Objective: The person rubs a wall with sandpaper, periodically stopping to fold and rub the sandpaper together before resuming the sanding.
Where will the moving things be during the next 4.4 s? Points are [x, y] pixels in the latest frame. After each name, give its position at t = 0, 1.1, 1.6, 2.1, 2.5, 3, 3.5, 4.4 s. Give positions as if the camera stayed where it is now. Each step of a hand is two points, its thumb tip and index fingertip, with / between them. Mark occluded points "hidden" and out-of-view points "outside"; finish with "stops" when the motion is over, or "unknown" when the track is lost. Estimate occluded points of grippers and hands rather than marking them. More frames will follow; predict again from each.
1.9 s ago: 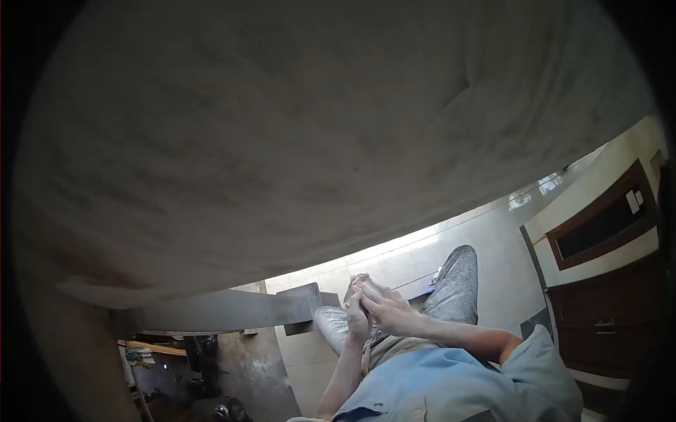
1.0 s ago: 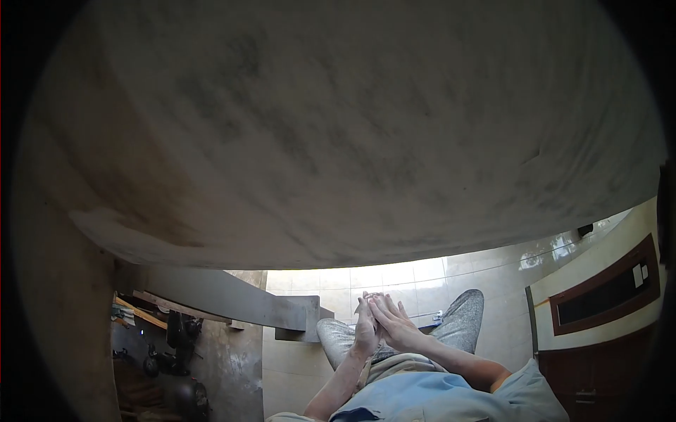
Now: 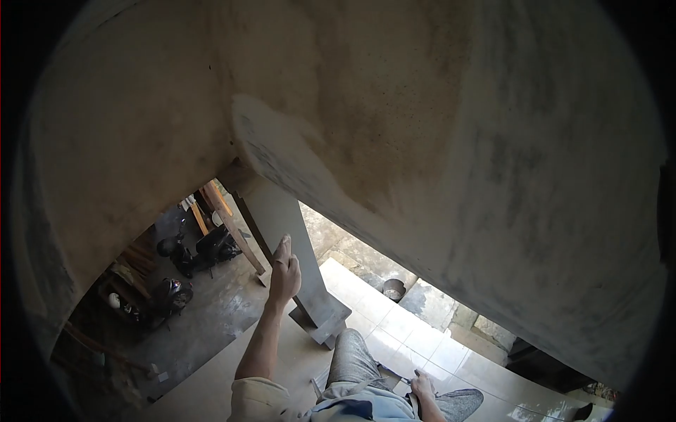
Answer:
folded grey-brown sandpaper: [285, 247] [276, 120] [320, 155] [326, 151] [354, 184] [342, 178] [343, 176] [327, 162]
left hand: [291, 256]/[287, 237] [282, 133]/[263, 112] [317, 164]/[306, 136] [332, 163]/[309, 140] [347, 187]/[329, 152] [337, 188]/[322, 153] [344, 186]/[325, 156] [338, 181]/[318, 145]

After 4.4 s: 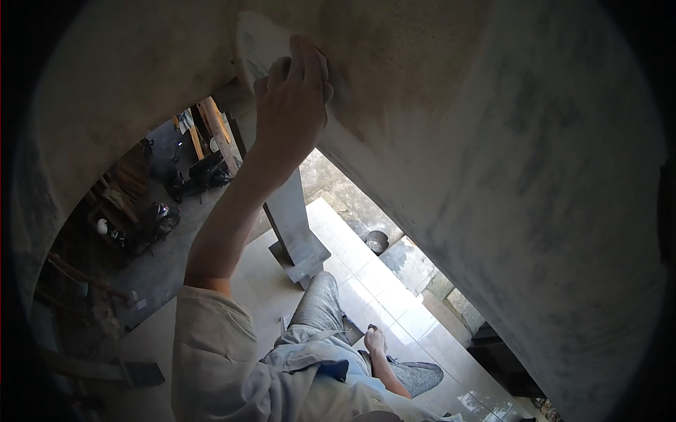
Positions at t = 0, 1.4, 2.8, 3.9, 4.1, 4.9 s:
folded grey-brown sandpaper: [321, 70] [317, 86] [308, 70] [313, 73] [327, 93] [315, 59]
left hand: [330, 93]/[314, 50] [316, 101]/[302, 56] [299, 86]/[286, 45] [312, 84]/[295, 55] [333, 108]/[309, 69] [309, 76]/[300, 39]

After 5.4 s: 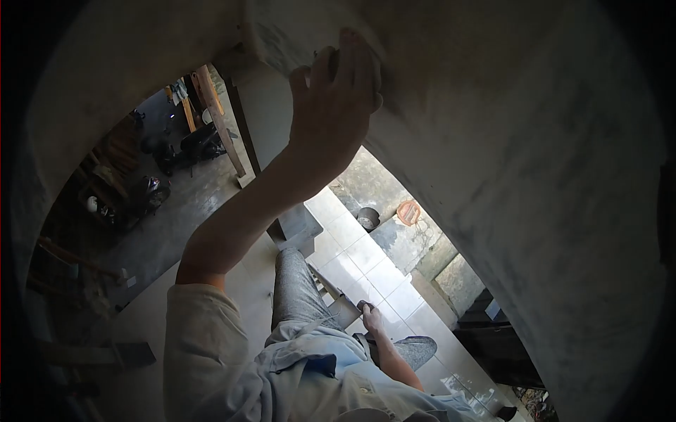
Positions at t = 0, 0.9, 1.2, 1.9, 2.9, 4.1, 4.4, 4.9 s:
folded grey-brown sandpaper: [374, 74] [359, 48] [361, 61] [365, 69] [335, 51] [357, 64] [358, 64] [360, 85]
left hand: [358, 71]/[365, 25] [341, 66]/[345, 23] [358, 72]/[351, 38] [343, 83]/[352, 36] [324, 63]/[320, 29] [339, 69]/[341, 32] [347, 64]/[324, 26] [342, 80]/[337, 39]

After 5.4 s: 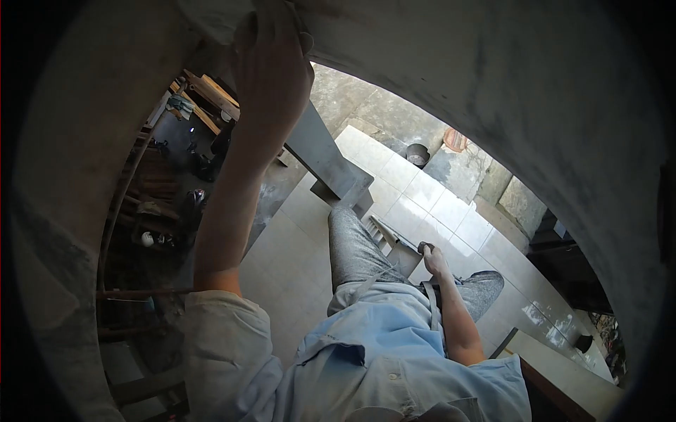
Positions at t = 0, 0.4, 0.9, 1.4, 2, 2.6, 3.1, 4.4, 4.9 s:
folded grey-brown sandpaper: [300, 30] [278, 13] [303, 24] [286, 4] [296, 3] [305, 3] [376, 45] [356, 28] [324, 22]
left hand: [277, 25]/outside [276, 10]/outside [299, 38]/outside [304, 21]/outside [312, 25]/outside [326, 25]/outside [353, 58]/outside [356, 43]/outside [332, 35]/outside

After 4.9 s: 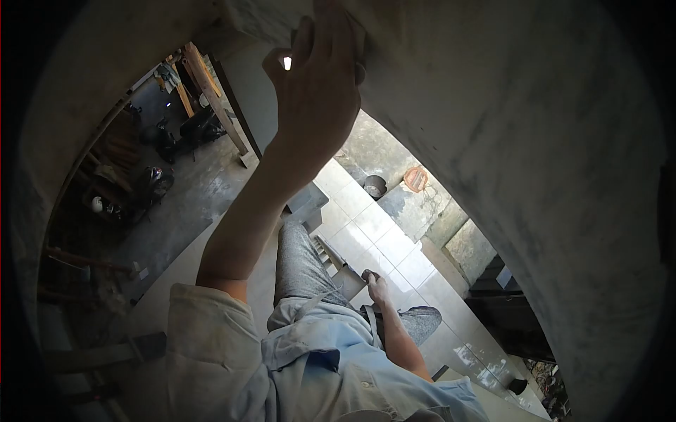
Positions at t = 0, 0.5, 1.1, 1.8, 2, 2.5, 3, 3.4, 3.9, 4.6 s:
folded grey-brown sandpaper: [357, 47] [372, 89] [380, 84] [406, 113] [358, 34] [384, 98] [336, 24] [370, 75] [325, 108] [369, 231]
folded dark brown sandpaper: [369, 275] [368, 275] [369, 277] [369, 277] [368, 276] [369, 277] [370, 277] [369, 277] [371, 277] [383, 234]
left hand: [358, 62]/[341, 14] [365, 98]/[348, 48] [374, 96]/[355, 41] [392, 122]/[387, 61] [358, 61]/[338, 2] [368, 106]/[356, 49] [337, 57]/[315, 10] [352, 91]/[345, 37] [329, 133]/[324, 89] [377, 234]/[383, 224]
right hand: [372, 274]/[368, 275] [370, 273]/[367, 275] [371, 275]/[367, 275] [371, 275]/[368, 274] [372, 277]/[367, 278] [370, 275]/[366, 275] [371, 276]/[367, 277] [371, 275]/[366, 276] [373, 276]/[371, 275] [384, 240]/[386, 226]

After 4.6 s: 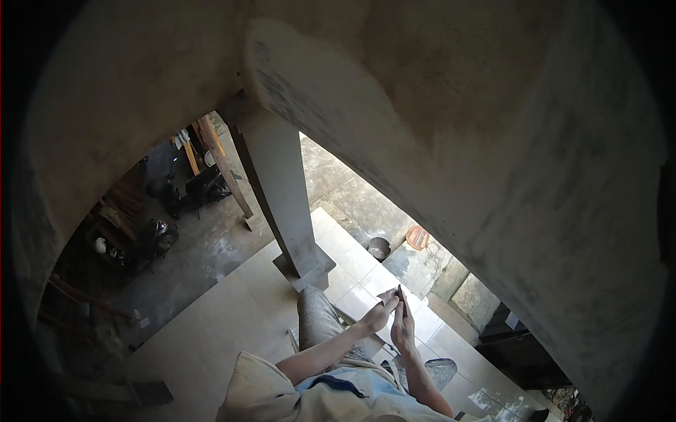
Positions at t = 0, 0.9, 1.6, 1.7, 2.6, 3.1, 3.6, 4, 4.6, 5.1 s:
folded grey-brown sandpaper: [388, 295] [398, 303] [392, 311] [394, 308] [399, 340] [397, 344] stops
folded dark brown sandpaper: [401, 296] [415, 297] [385, 297] [388, 297] [301, 180] [282, 91] [271, 63] [270, 65] [274, 67] [279, 76]
left hand: [396, 297]/[400, 288] [395, 299]/[401, 298] [390, 305]/[392, 306] [393, 305]/[393, 303] [309, 185]/[308, 184] [291, 104]/[283, 81] [278, 64]/[271, 57] [282, 70]/[274, 61] [280, 71]/[277, 66] [287, 82]/[281, 78]
right hand: [403, 302]/[403, 290] [427, 298]/[418, 292] [408, 307]/[404, 311] [396, 308]/[395, 309] [407, 334]/[406, 338] stops

